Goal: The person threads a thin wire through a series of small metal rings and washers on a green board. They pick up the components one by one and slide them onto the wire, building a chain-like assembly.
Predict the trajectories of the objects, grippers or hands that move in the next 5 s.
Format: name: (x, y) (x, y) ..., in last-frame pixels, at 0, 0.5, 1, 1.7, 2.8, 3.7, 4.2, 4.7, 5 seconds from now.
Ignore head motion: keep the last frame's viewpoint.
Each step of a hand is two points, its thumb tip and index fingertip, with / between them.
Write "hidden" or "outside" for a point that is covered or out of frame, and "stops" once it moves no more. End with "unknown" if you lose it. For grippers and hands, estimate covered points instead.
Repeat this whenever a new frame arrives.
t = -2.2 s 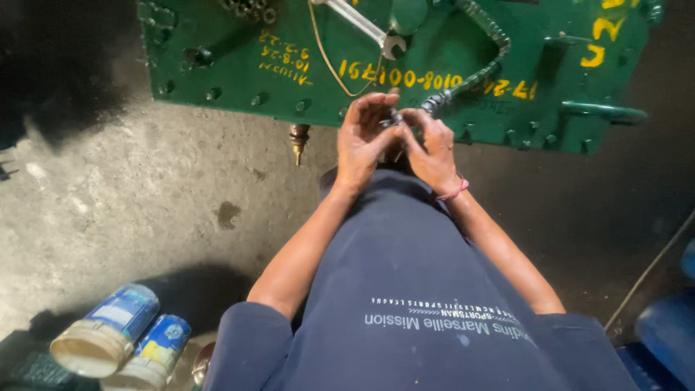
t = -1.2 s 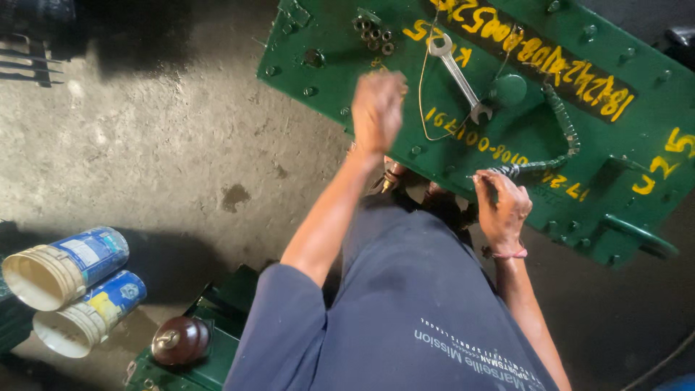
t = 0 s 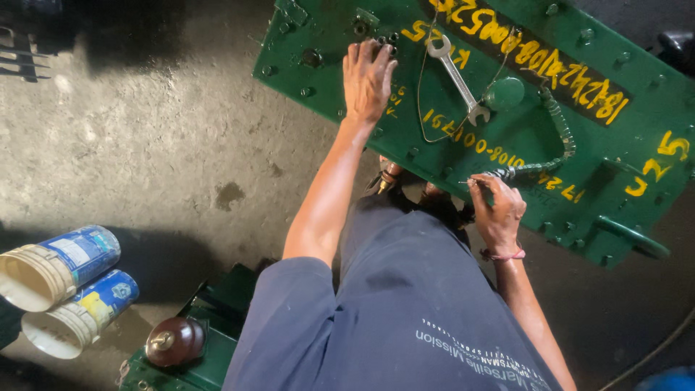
bunch of metal washers: (374, 46) (367, 50) (359, 38) (360, 28) (383, 59) (432, 147) (444, 159) (470, 165) (471, 164)
left hand: (395, 61)/(390, 43) (380, 58)/(383, 44) (368, 42)/(359, 33) (374, 27)/(369, 12) (393, 70)/(391, 55) (433, 148)/(438, 138) (445, 156)/(453, 149) (469, 165)/(470, 158) (467, 172)/(477, 162)
right hand: (471, 183)/(474, 179) (472, 184)/(475, 179) (472, 183)/(477, 179) (474, 181)/(477, 178) (473, 185)/(476, 180) (471, 171)/(472, 171) (469, 172)/(471, 173) (472, 176)/(486, 164) (469, 170)/(480, 174)

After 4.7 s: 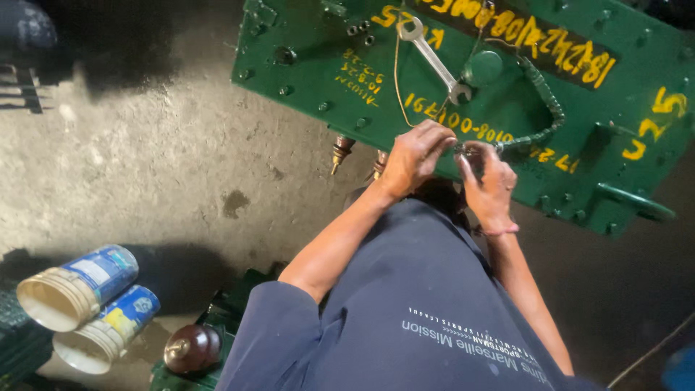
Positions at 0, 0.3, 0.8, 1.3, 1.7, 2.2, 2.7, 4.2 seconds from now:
wire strung with metal rings: (554, 128) (550, 129) (538, 133) (543, 132) (547, 131) (551, 130) stops
bunch of metal washers: (454, 146) (454, 145) (466, 128) (458, 142) (436, 154) (417, 153) (436, 153) (475, 158)
left hand: (451, 145)/(451, 138) (451, 152)/(460, 141) (477, 113)/(489, 123) (464, 132)/(478, 135) (436, 143)/(446, 141) (410, 144)/(419, 139) (453, 136)/(459, 144) (499, 147)/(484, 160)
right hand: (458, 157)/(470, 143) (456, 151)/(467, 154) (460, 135)/(468, 130) (468, 149)/(474, 141) (458, 166)/(475, 142) (466, 166)/(486, 147) (481, 162)/(509, 137) (497, 149)/(497, 139)

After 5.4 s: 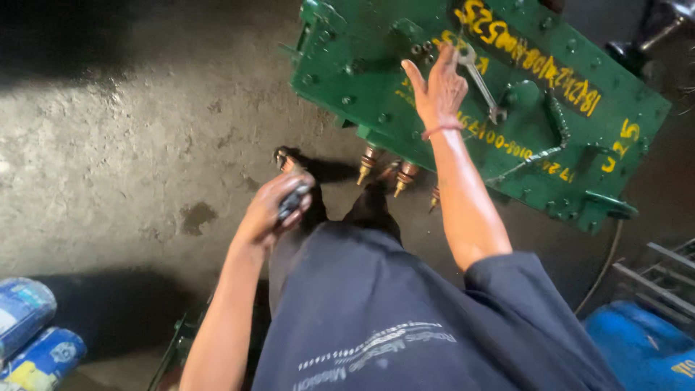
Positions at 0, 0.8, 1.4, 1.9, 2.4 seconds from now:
bunch of metal washers: (291, 202) (146, 112) outside outside hidden
handful of dark metal nuts: (421, 51) hidden hidden outside hidden
left hand: (293, 181)/(305, 186) (127, 89)/(144, 87) outside outside outside
right hand: (402, 51)/(442, 32) (403, 24)/(417, 35) outside outside outside

